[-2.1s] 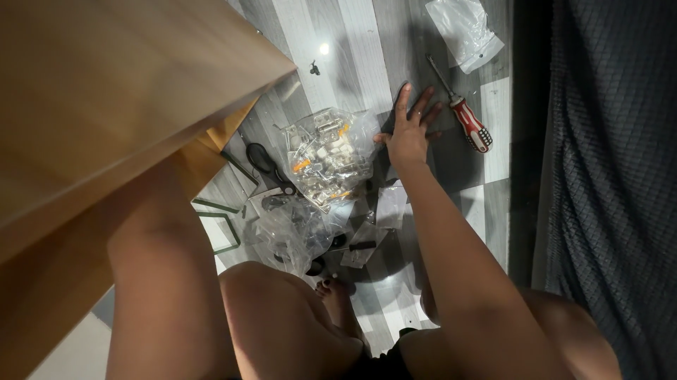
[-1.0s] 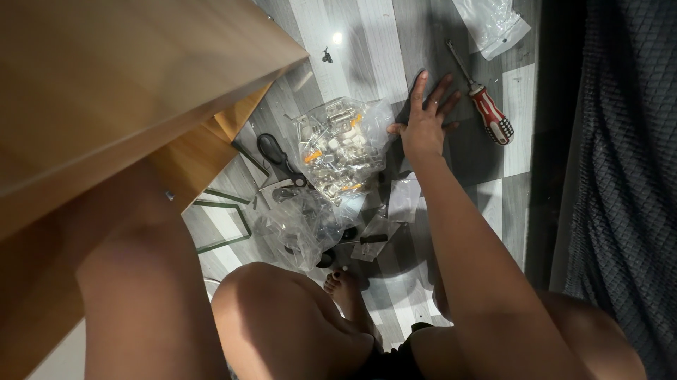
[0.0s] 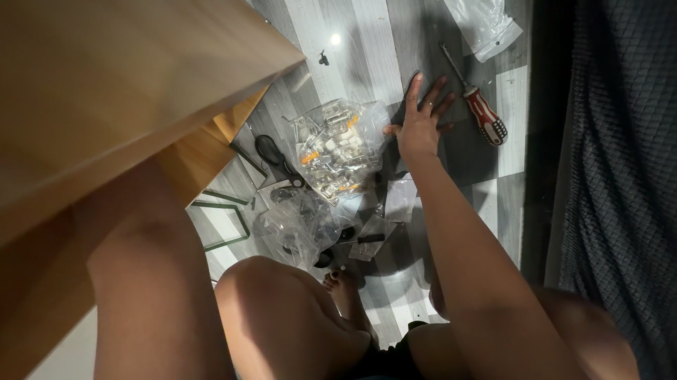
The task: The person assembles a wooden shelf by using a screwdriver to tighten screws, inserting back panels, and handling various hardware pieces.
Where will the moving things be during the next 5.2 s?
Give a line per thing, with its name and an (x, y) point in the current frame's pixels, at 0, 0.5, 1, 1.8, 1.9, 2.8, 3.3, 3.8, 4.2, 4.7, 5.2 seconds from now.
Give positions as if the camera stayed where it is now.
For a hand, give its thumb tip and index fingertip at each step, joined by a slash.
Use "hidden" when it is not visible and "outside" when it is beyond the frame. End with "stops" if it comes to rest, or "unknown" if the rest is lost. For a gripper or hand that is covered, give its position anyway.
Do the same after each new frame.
red and white handled screwdriver: (477, 101) (477, 101) (477, 101) (477, 101) (477, 101) (477, 101) (477, 101) (477, 101) (477, 101) (477, 101) (456, 108)
left hand: (186, 52)/(163, 31) (216, 62)/(194, 31) (296, 230)/(287, 191) (323, 232)/(317, 193) (318, 240)/(313, 199) (308, 240)/(302, 203) (298, 243)/(295, 201) (245, 244)/(250, 202) (245, 227)/(240, 184) (199, 248)/(183, 203) (204, 256)/(186, 206)
right hand: (386, 129)/(420, 74) (388, 121)/(427, 64) (386, 140)/(425, 89) (306, 162)/(328, 163) (298, 160)/(328, 162) (326, 135)/(343, 130) (340, 129)/(356, 125) (373, 135)/(383, 134) (350, 187)/(355, 180) (398, 127)/(422, 101) (427, 143)/(444, 140)

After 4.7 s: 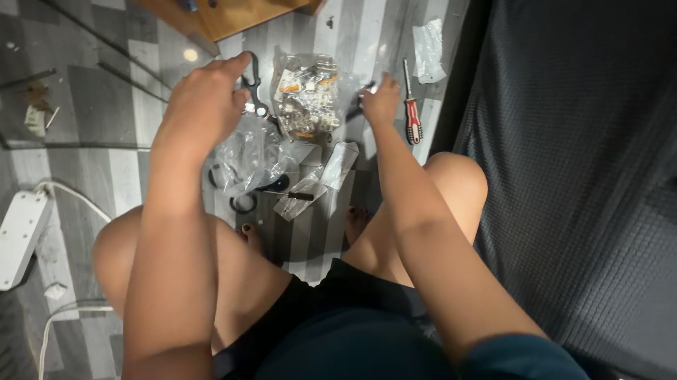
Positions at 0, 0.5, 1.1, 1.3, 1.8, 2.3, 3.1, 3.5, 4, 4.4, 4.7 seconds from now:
red and white handled screwdriver: (410, 108) (391, 108) (273, 108) (243, 114) (187, 134) (193, 127) (165, 145) stops
translucent plastic bag with small dark parts: (249, 156) (249, 156) (249, 156) (249, 156) (261, 132) (279, 105) (286, 115) (286, 113) (270, 120) (264, 120) (253, 131)
left hand: (245, 93)/(245, 53) (254, 94)/(254, 51) (282, 110)/(278, 89) (255, 117)/(253, 94) (200, 129)/(199, 115) (204, 132)/(198, 113) (239, 118)/(256, 86) (246, 119)/(251, 90) (240, 109)/(237, 89) (229, 111)/(226, 94) (222, 109)/(216, 97)
right hand: (365, 92)/(383, 77) (376, 120)/(387, 122) (274, 146)/(271, 127) (262, 155)/(258, 135) (285, 136)/(275, 125) (323, 107)/(286, 88) (324, 114)/(284, 97) (320, 117)/(281, 97) (304, 119)/(269, 100) (303, 117)/(264, 101) (281, 135)/(249, 110)

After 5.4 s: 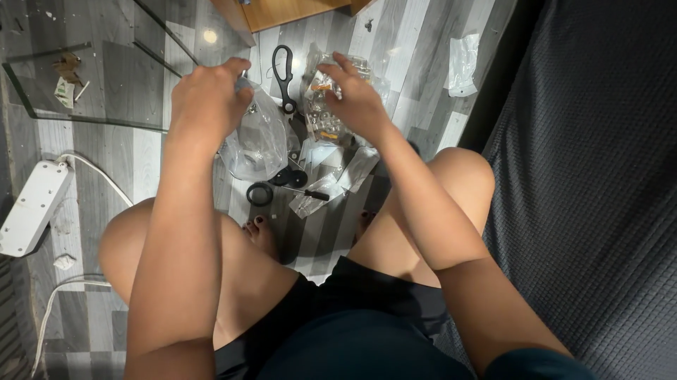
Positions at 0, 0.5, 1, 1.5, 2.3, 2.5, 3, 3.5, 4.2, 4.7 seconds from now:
translucent plastic bag with small dark parts: (254, 132) (251, 136) (252, 142) (279, 166) stops
door panel with white back and dark ribbed front: hidden hidden hidden outside outside outside outside (499, 344) (499, 191) (526, 227)
left hand: (248, 94)/(243, 65) (251, 94)/(248, 64) (249, 102)/(249, 70) (330, 114)/(337, 96) (518, 314)/(524, 305) outside outside outside/(538, 358) outside/(514, 269) outside/(566, 319)
right hand: (329, 97)/(321, 67) (327, 89)/(334, 93) (333, 96)/(330, 77) (331, 133)/(335, 127) outside outside outside outside (433, 377)/(442, 326) outside/(491, 358)

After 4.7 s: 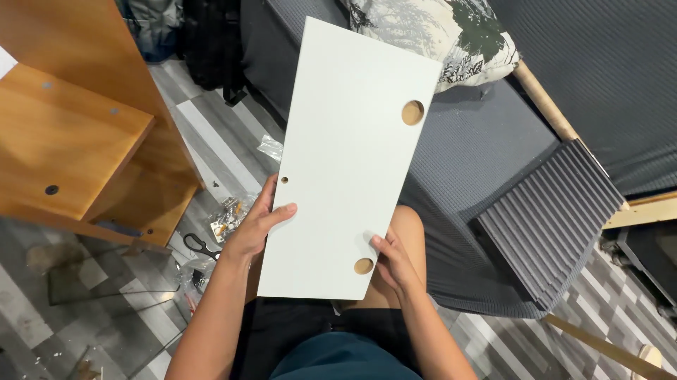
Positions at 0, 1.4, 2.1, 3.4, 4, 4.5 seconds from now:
door panel with white back and dark ribbed front: (344, 167) (270, 150) (253, 153) (227, 200) (200, 169) (194, 165)
left hand: (296, 208)/(293, 175) (266, 195)/(259, 161) (246, 195)/(193, 192) (218, 221)/(192, 212) (193, 196)/(172, 211) (187, 194)/(176, 218)
right hand: (375, 235)/(366, 218) (323, 107)/(321, 84) (292, 170)/(283, 155) (245, 152)/(237, 159) (225, 155)/(224, 146) (217, 154)/(226, 140)

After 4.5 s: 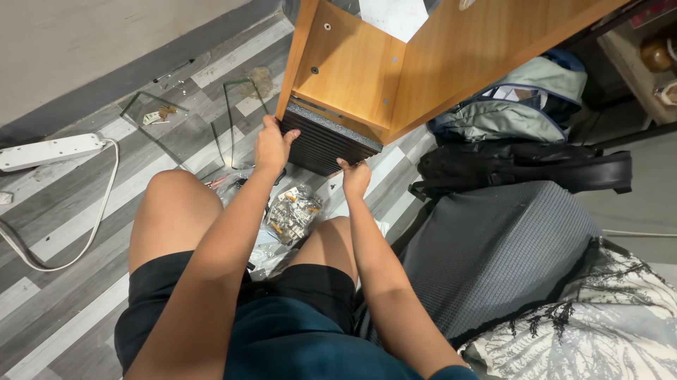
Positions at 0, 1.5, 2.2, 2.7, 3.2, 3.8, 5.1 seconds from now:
door panel with white back and dark ribbed front: (326, 142) (321, 132) (299, 137) (293, 143) (287, 147) (295, 145) outside
left hand: (296, 131)/(274, 124) (287, 127)/(269, 117) (253, 153)/(236, 157) (239, 175)/(230, 176) (242, 175)/(231, 176) (249, 184)/(241, 182) (652, 362)/outside
right hand: (339, 159)/(353, 166) (330, 150)/(338, 147) (333, 128)/(336, 108) (337, 127)/(336, 109) (339, 131)/(335, 111) (336, 134)/(333, 110) outside

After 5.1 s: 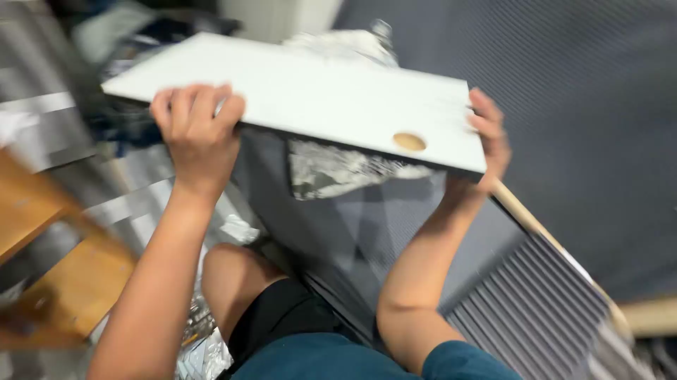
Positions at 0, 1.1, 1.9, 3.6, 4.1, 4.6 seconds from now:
door panel with white back and dark ribbed front: (312, 100) (576, 360) (665, 267) hidden hidden hidden
tall wooden shelf unit: (53, 264) (53, 264) (53, 264) (53, 264) outside outside
left hand: (220, 117)/(232, 112) (561, 319)/(531, 306) (602, 246)/(580, 224) (167, 211)/(147, 210) outside (29, 251)/outside
right hand: (477, 141)/(475, 124) (654, 368)/outside outside (331, 110)/(345, 70) outside outside

